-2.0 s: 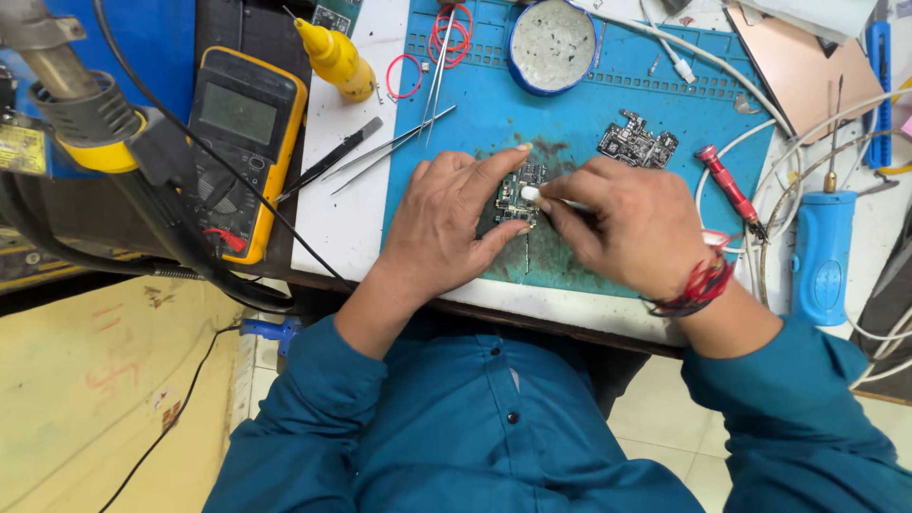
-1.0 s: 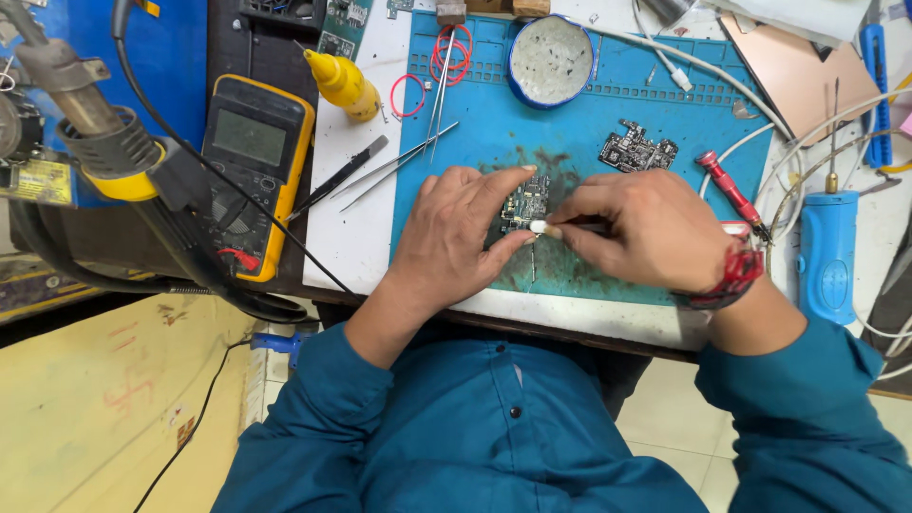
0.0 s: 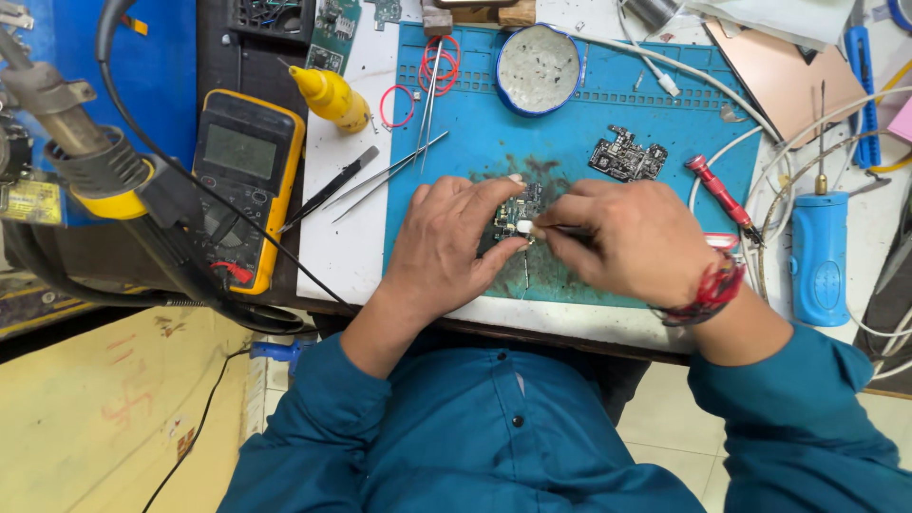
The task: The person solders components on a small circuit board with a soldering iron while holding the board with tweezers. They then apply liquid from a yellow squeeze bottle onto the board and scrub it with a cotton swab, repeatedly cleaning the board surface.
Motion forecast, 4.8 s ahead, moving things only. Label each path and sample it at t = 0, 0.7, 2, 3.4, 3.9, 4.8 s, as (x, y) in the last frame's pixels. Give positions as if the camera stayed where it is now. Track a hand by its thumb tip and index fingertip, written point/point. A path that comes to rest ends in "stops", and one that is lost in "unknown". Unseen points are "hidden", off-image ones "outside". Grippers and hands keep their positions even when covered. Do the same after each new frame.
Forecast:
white-tipped cleaning swab: (530, 228) (514, 218) (527, 223) (520, 217) (529, 225) (566, 194)
right hand: (546, 242)/(539, 229) (539, 234)/(535, 219) (544, 237)/(544, 223) (545, 233)/(543, 219) (541, 238)/(538, 223) (585, 207)/(584, 190)

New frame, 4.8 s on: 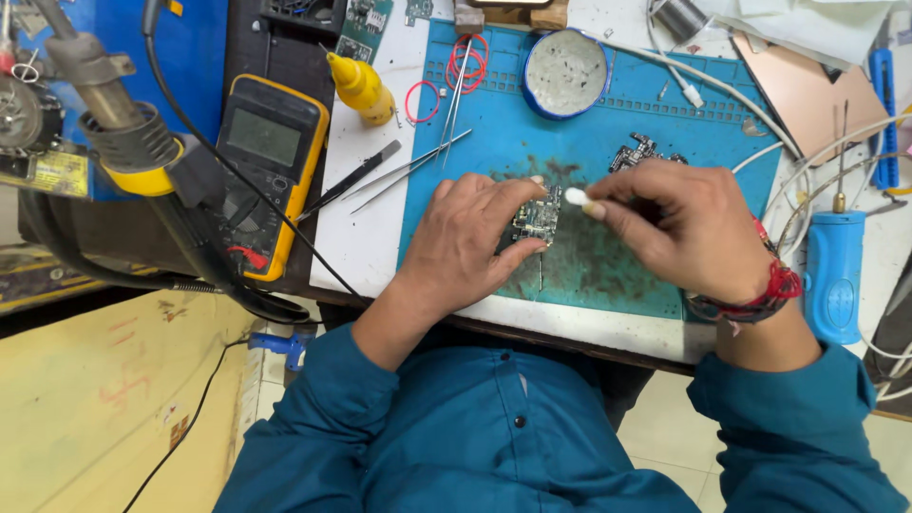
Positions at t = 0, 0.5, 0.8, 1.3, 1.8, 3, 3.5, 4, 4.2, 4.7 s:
white-tipped cleaning swab: (581, 200) (564, 231) (550, 228) (547, 227) (549, 228) (550, 228) (551, 232) (549, 238) (549, 238) (552, 220)
right hand: (600, 213)/(600, 196) (586, 245)/(566, 230) (579, 248)/(561, 233) (576, 249)/(559, 235) (582, 251)/(562, 235) (578, 243)/(565, 231) (572, 242)/(562, 229) (572, 243)/(559, 231) (572, 248)/(560, 234) (571, 233)/(570, 220)

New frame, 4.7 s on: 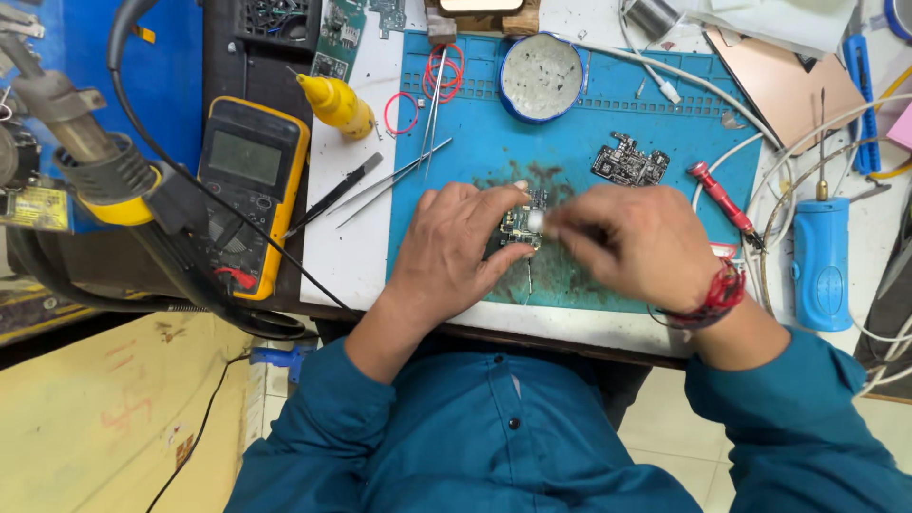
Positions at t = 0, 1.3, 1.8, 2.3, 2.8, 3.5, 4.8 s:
white-tipped cleaning swab: (540, 222) (531, 219) (545, 226) (530, 218) (541, 223) (517, 223) (540, 233)
right hand: (560, 234)/(558, 221) (550, 234)/(548, 221) (556, 240)/(550, 227) (554, 232)/(548, 216) (552, 235)/(548, 224) (538, 235)/(530, 221) (558, 240)/(553, 232)

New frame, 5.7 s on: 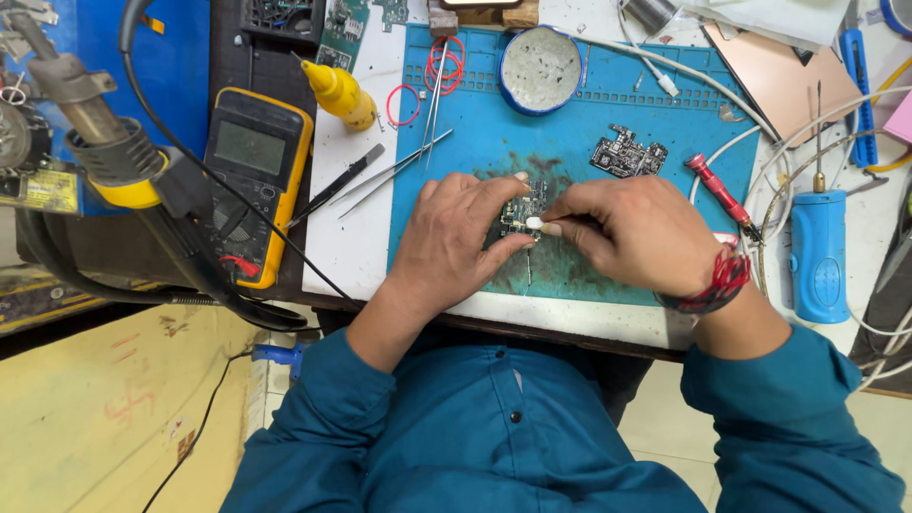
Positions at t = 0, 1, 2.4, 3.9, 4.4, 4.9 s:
white-tipped cleaning swab: (540, 224) (545, 215) (535, 217) (536, 230) (535, 219) (519, 218)

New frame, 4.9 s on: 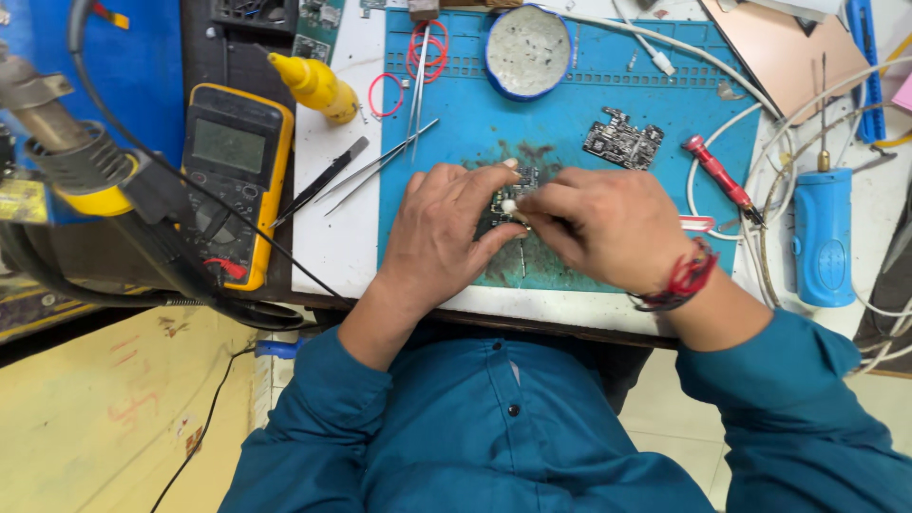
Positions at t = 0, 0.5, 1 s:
white-tipped cleaning swab: (513, 208) (511, 212) (566, 191)
right hand: (536, 225)/(529, 212) (533, 225)/(526, 212) (581, 201)/(581, 186)

